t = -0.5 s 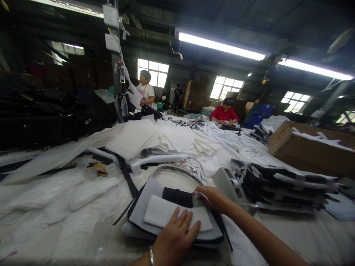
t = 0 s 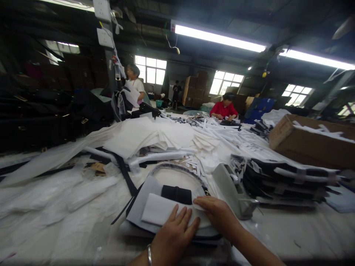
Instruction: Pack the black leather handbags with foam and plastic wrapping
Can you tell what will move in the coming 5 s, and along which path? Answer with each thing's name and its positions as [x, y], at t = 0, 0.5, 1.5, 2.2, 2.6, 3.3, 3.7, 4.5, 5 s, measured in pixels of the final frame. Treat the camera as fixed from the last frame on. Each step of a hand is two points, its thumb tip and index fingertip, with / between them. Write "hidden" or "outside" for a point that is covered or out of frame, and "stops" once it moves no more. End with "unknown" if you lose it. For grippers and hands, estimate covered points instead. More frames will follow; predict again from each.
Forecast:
clear plastic wrapping strip: [197, 207] [201, 211] hidden [208, 238] [206, 234] [207, 224] [204, 215] stops
left hand: [193, 232]/[199, 219] [193, 232]/[198, 220] [194, 236]/[198, 221] [193, 236]/[204, 223] [193, 235]/[205, 222] [195, 239]/[208, 228] [197, 240]/[207, 228] stops
right hand: [208, 210]/[193, 203] [211, 216]/[194, 210] unknown

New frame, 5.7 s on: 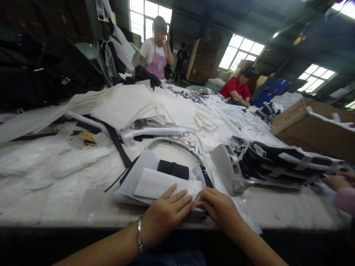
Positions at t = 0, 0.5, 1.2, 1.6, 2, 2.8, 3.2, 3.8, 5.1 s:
small piece of clear tape: hidden hidden hidden hidden [251, 181] [255, 190] [255, 190] [262, 236] [194, 194]
left hand: [188, 212]/[196, 204] [182, 212]/[197, 205] [172, 220]/[196, 205] [175, 224]/[197, 208] [170, 217]/[198, 206] [169, 216]/[199, 206] [170, 215]/[198, 206] [172, 217]/[198, 205] [187, 215]/[196, 201]
right hand: [200, 200]/[201, 205] [196, 201]/[198, 195] [196, 201]/[199, 192] [202, 193]/[201, 190] [257, 176]/[253, 177] [269, 194]/[259, 194] [257, 194]/[251, 194] [275, 249]/[261, 243] [192, 200]/[198, 189]

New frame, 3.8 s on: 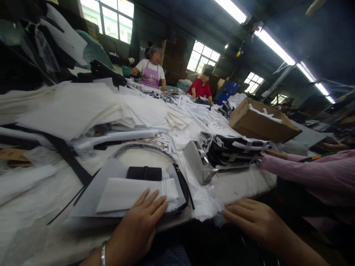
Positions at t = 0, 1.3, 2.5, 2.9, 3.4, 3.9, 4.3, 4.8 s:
small piece of clear tape: [222, 213] [168, 193] [166, 185] [166, 188] [167, 188] [169, 192] hidden hidden
left hand: [145, 225]/[171, 203] [161, 217]/[169, 200] [154, 221]/[169, 202] [153, 223]/[170, 202] [152, 222]/[170, 202] [152, 223]/[171, 203] [148, 226]/[173, 202] [152, 228]/[171, 202]
right hand: [231, 220]/[222, 219] [166, 200]/[172, 187] [168, 195]/[166, 181] [172, 204]/[163, 181] [169, 189]/[167, 180] [165, 186]/[168, 182] [167, 200]/[167, 180] [168, 198]/[163, 188]

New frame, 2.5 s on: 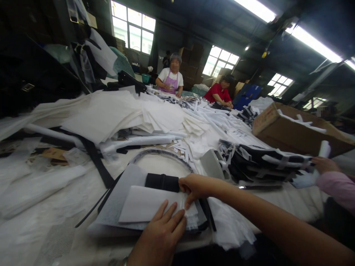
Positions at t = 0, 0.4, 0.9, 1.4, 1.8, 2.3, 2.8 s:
small piece of clear tape: [185, 199] [185, 203] [186, 202] [187, 208] hidden hidden hidden
left hand: [172, 240]/[188, 220] [172, 243]/[190, 220] [170, 242]/[191, 222] [170, 243]/[191, 222] [167, 247]/[194, 222] [172, 251]/[193, 223] [124, 224]/[147, 210]
right hand: [188, 212]/[184, 194] [192, 223]/[181, 194] [188, 205]/[186, 194] [184, 200]/[187, 195] [187, 218]/[187, 193] [188, 216]/[182, 202] [194, 223]/[178, 210]

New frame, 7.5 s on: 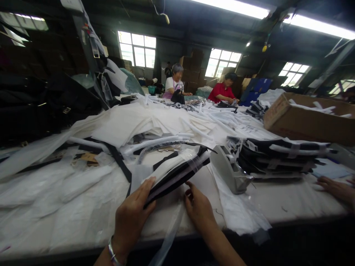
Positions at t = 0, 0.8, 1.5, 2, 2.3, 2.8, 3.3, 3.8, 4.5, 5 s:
black handbag with white foam padding: [171, 174] [172, 179] [172, 178] [171, 179] [171, 179] [171, 179] [172, 176] [174, 173] [175, 178] [172, 183]
clear plastic wrapping strip: [192, 161] [196, 174] [196, 173] [195, 173] [195, 174] [196, 173] [197, 170] [199, 164] [199, 171] hidden
clear plastic wrapping strip: [175, 225] [179, 236] [191, 221] [199, 240] [199, 244] [201, 244] [199, 251] hidden hidden hidden
left hand: [150, 195]/[154, 178] [157, 199]/[167, 185] [157, 199]/[166, 184] [157, 200]/[165, 184] [156, 201]/[166, 185] [156, 202]/[165, 184] [154, 200]/[164, 183] [150, 195]/[163, 177] [159, 199]/[169, 188] [159, 204]/[170, 194]
right hand: [189, 195]/[185, 182] [192, 214]/[183, 210] [194, 207]/[192, 209] [201, 218]/[192, 207] [197, 216]/[198, 220] [212, 229]/[192, 208] [189, 223]/[185, 198] [154, 212]/[153, 194] [163, 235]/[159, 212] [163, 159]/[161, 157]

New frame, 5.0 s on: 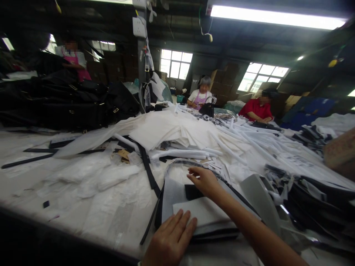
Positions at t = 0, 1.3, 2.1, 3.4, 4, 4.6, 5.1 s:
black handbag with white foam padding: [202, 211] [205, 221] [212, 222] [213, 221] [212, 220] [212, 222] [210, 223]
clear plastic wrapping strip: hidden [247, 234] [250, 228] [249, 226] [249, 225] [248, 227] [246, 228]
clear plastic wrapping strip: hidden [179, 183] [192, 242] outside outside outside [193, 265]
left hand: [184, 232]/[195, 221] [191, 250]/[201, 236] [191, 259]/[195, 242] [188, 256]/[197, 242] [188, 250]/[197, 234] [190, 256]/[197, 238] [187, 264]/[195, 251]
right hand: [189, 176]/[188, 172] [185, 191]/[183, 185] outside outside outside outside outside

